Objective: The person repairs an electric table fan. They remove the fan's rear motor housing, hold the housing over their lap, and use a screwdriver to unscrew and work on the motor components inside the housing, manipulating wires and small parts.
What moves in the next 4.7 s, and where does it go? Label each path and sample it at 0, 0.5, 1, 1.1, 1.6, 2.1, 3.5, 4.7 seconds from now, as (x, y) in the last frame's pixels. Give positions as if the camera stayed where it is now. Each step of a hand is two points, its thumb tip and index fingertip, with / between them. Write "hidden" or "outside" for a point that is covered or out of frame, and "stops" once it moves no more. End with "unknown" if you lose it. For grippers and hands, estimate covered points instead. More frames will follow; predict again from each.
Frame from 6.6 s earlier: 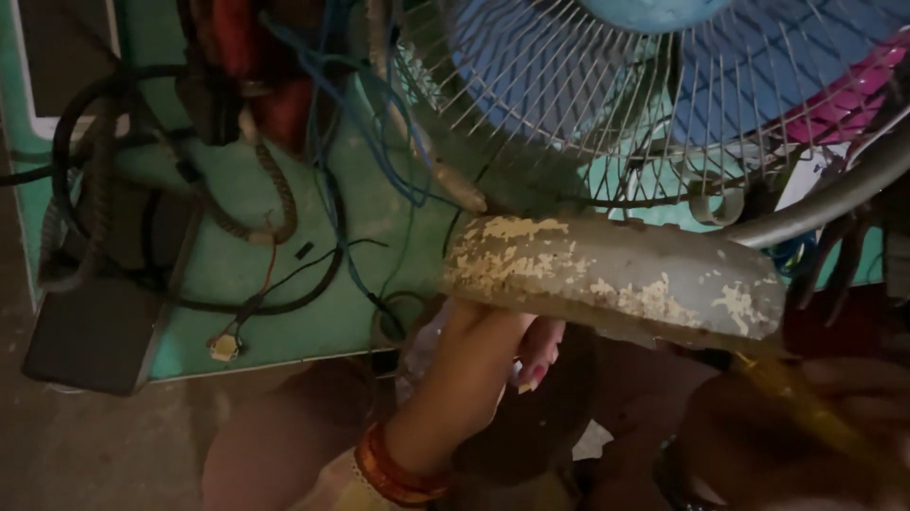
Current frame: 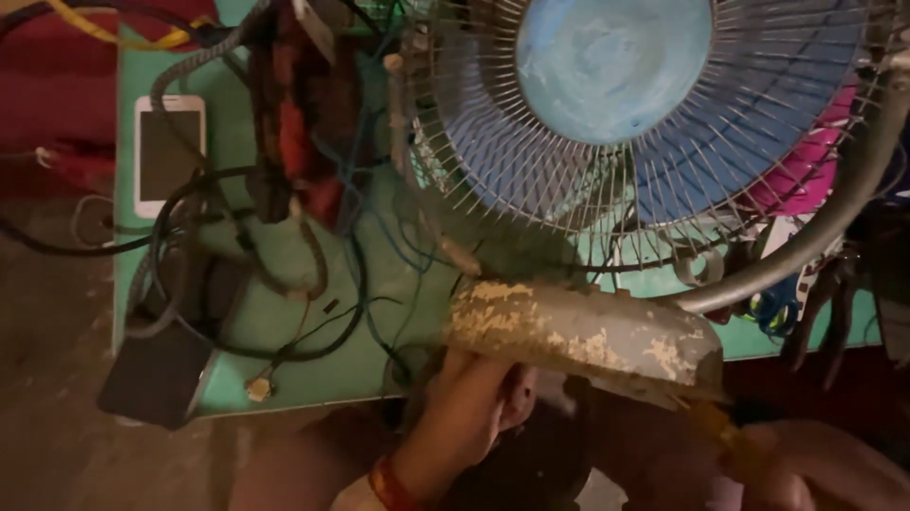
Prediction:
yellow-handled screwdriver: hidden (733, 398) (691, 446) (681, 457) (646, 458) (656, 443) (627, 441) (770, 468)
round metal fan housing with chipped paint: (586, 338) (583, 330) (577, 321) (577, 318) (577, 312) (592, 315) (566, 320) (582, 310)
left hand: (516, 337)/(524, 328) (523, 327)/(524, 337) (517, 316)/(522, 316) (515, 313)/(522, 308) (523, 307)/(535, 317) (534, 321)/(537, 333) (522, 324)/(532, 345) (530, 320)/(532, 329)

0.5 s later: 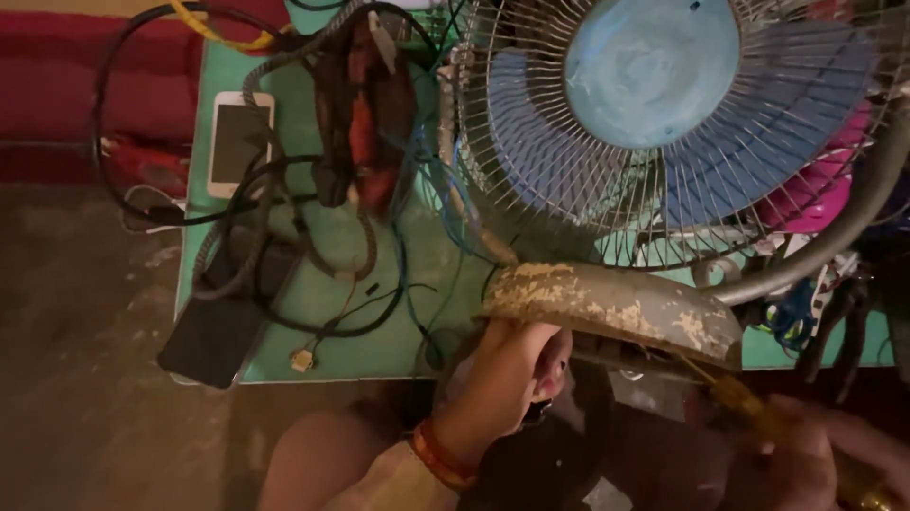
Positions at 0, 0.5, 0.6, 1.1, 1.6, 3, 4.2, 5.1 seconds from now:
yellow-handled screwdriver: (754, 407) (710, 450) (700, 460) (667, 453) (679, 434) (652, 426) (793, 461) (773, 405)
round metal fan housing with chipped paint: (614, 315) (610, 305) (609, 303) (610, 297) (624, 302) (598, 305) (613, 297) (617, 296)
left hand: (556, 311)/(557, 321) (553, 298)/(556, 299) (550, 296)/(556, 293) (558, 291)/(567, 302) (567, 305)/(568, 319) (556, 307)/(564, 329) (562, 305)/(564, 315) (558, 311)/(578, 325)

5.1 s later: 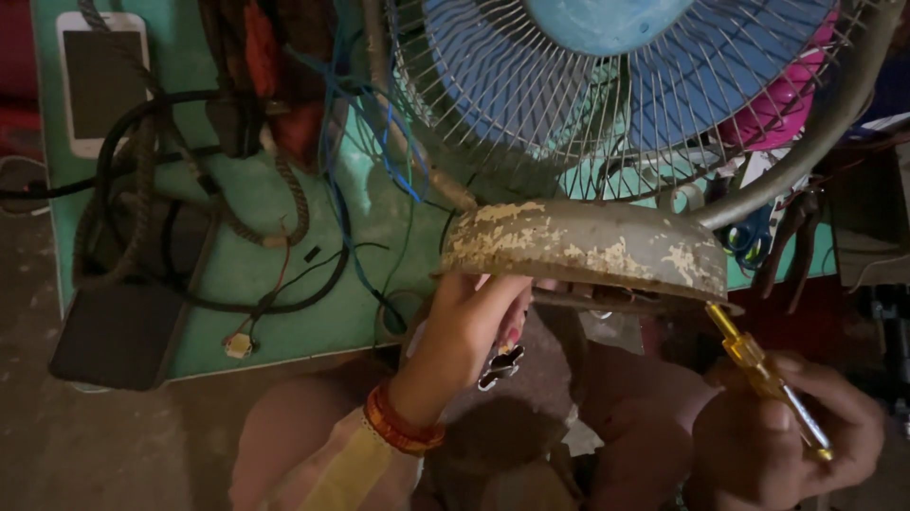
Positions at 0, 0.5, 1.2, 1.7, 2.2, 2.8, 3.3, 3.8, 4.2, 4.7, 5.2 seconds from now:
yellow-handled screwdriver: (759, 369) (749, 367) (752, 369) (732, 374) (716, 371) (732, 375) (737, 377) (736, 376) (736, 374) (727, 361) (727, 361)
left hand: (523, 271)/(544, 285) (525, 270)/(547, 285) (520, 269)/(519, 294) (519, 271)/(514, 296) (521, 282)/(520, 301) (519, 273)/(520, 292) (519, 274)/(522, 289) (521, 275)/(524, 283) (525, 278)/(524, 289) (529, 282)/(523, 303) (530, 279)/(520, 303)
right hand: (759, 394)/(770, 397) (744, 379)/(760, 384) (756, 394)/(775, 391) (761, 400)/(761, 369) (739, 408)/(723, 364) (760, 396)/(740, 366) (757, 395)/(748, 363) (755, 393)/(744, 362) (759, 390)/(743, 359) (762, 376)/(739, 353) (760, 376)/(740, 352)

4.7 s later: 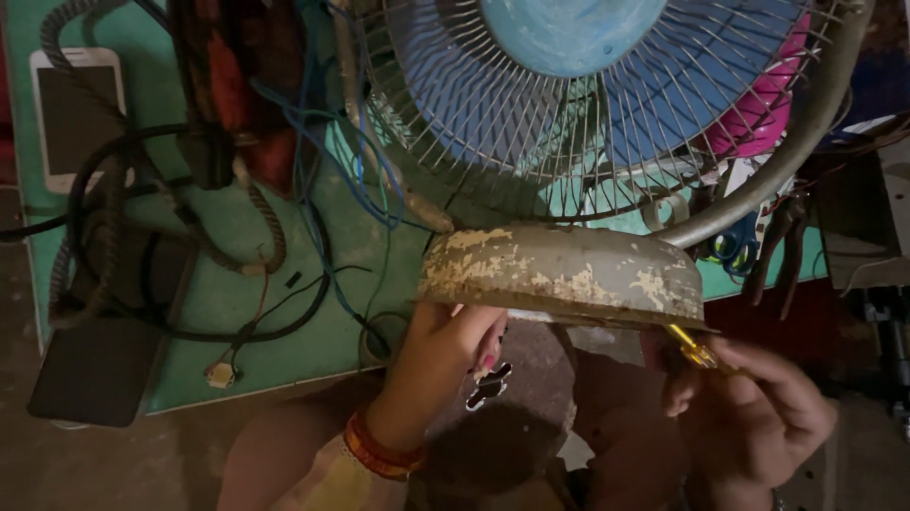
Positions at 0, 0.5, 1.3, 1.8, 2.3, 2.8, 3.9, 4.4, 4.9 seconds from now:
yellow-handled screwdriver: (705, 361) (706, 360) (704, 354) (715, 351) (697, 351) (703, 352) (706, 353) (724, 362) (682, 310)
left hand: (502, 291)/(497, 312) (502, 288)/(494, 312) (500, 294)/(496, 321) (472, 277)/(500, 318) (480, 272)/(502, 312) (473, 271)/(508, 308) (481, 270)/(493, 300) stops
right hand: (740, 374)/(716, 352) (739, 373)/(717, 350) (743, 380)/(717, 351) (744, 369)/(725, 342) (752, 387)/(717, 346) (747, 392)/(719, 351) (759, 380)/(735, 343) (768, 385)/(756, 351) unknown

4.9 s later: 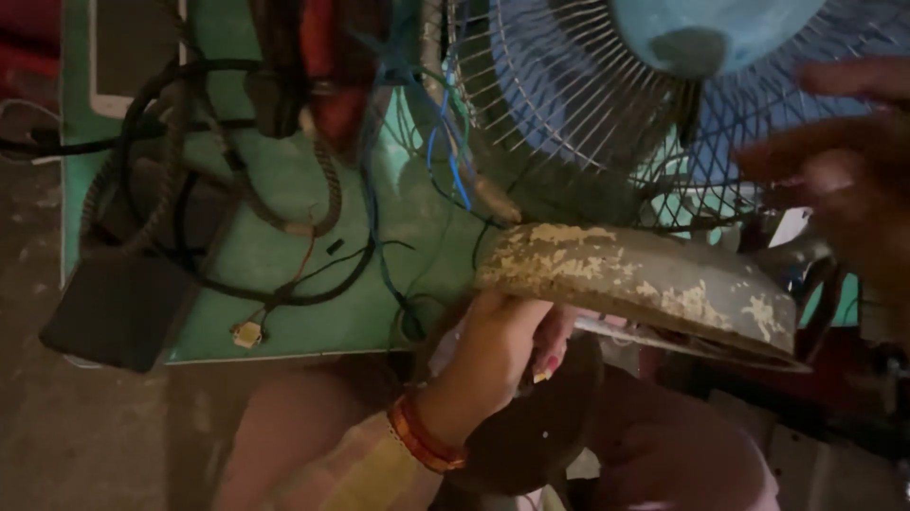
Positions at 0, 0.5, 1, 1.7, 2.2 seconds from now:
yellow-handled screwdriver: (755, 349) (728, 278) (694, 188) (704, 166) (692, 168)
round metal fan housing with chipped paint: (637, 285) (622, 275) (602, 285) (588, 280) (600, 288)
left hand: (555, 275)/(567, 305) (556, 281)/(566, 311) (545, 285)/(561, 308) (543, 282)/(549, 320) (546, 287)/(559, 308)

